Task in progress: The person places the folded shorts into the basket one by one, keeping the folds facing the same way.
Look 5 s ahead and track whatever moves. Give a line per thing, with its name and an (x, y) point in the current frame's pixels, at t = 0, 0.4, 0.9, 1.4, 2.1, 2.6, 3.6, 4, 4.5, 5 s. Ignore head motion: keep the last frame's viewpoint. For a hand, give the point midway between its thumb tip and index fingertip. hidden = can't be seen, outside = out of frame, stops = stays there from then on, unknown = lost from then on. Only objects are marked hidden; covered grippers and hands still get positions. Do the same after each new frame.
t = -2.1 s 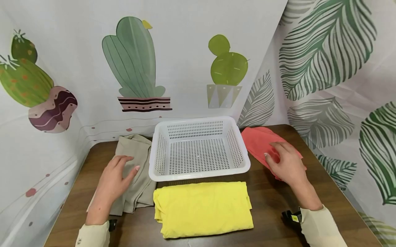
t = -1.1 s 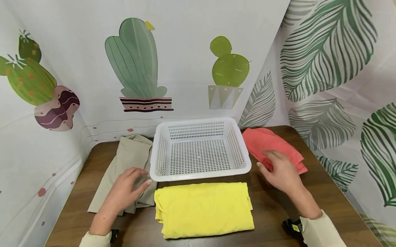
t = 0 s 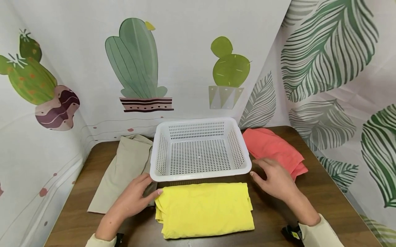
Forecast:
left hand: (162, 182) (165, 189) (168, 190) (171, 192) (173, 193) (174, 195) (174, 197) stops
right hand: (255, 168) (251, 172) (247, 175) (245, 175) (242, 178) (240, 183) (238, 188) (236, 189) (236, 193) (237, 193)

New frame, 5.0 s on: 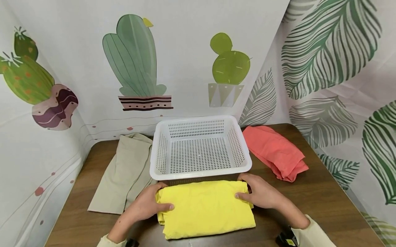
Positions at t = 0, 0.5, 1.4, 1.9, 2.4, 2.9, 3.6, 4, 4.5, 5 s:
left hand: (173, 198) (173, 199) (173, 201) (174, 202) stops
right hand: (238, 191) (236, 190) (239, 199) (239, 199) (238, 195) (241, 192) (242, 191) (243, 193) (244, 199) (245, 199)

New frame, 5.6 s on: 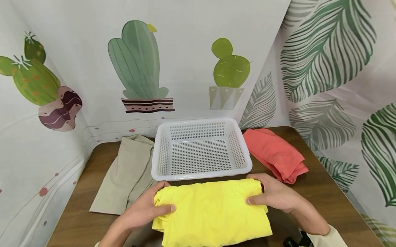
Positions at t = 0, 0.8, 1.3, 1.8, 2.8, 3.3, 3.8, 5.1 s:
folded yellow shorts: (212, 213) (212, 210) (213, 207) (214, 204) (211, 194) (211, 188) (212, 184) (211, 172)
left hand: (176, 202) (177, 198) (177, 196) (177, 193) (174, 182) (174, 176) (175, 171) (174, 162)
right hand: (246, 198) (246, 192) (247, 190) (248, 186) (246, 177) (246, 171) (247, 166) (246, 153)

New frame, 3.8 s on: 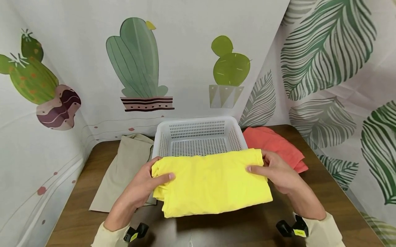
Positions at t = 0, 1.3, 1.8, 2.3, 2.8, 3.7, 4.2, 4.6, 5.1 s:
folded yellow shorts: (212, 183) (211, 171) (210, 166) (209, 162) (207, 159) (206, 153) (205, 151) stops
left hand: (174, 169) (174, 161) (172, 158) (171, 154) (169, 150) (168, 144) stops
right hand: (247, 165) (246, 151) (244, 148) (243, 144) (241, 141) (241, 137) (240, 135) stops

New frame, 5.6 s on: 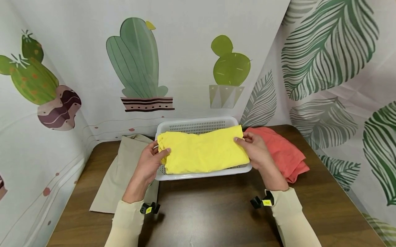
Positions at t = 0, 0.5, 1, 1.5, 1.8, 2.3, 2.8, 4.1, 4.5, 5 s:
left hand: (168, 144) (167, 145) (168, 145) (168, 146) (169, 146) (168, 146) (169, 147) (172, 150) stops
right hand: (238, 137) (238, 137) (238, 138) (238, 139) (237, 139) (236, 140) (235, 141) (232, 145) stops

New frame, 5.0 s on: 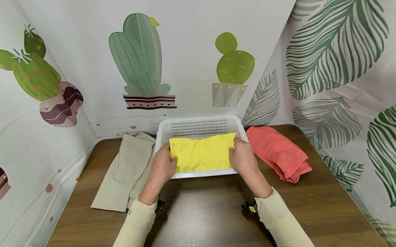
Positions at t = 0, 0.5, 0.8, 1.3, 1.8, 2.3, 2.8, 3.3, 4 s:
right hand: (234, 146) (235, 144) (235, 144) (235, 144) (235, 144) (236, 143) (236, 145) (234, 143) (246, 134)

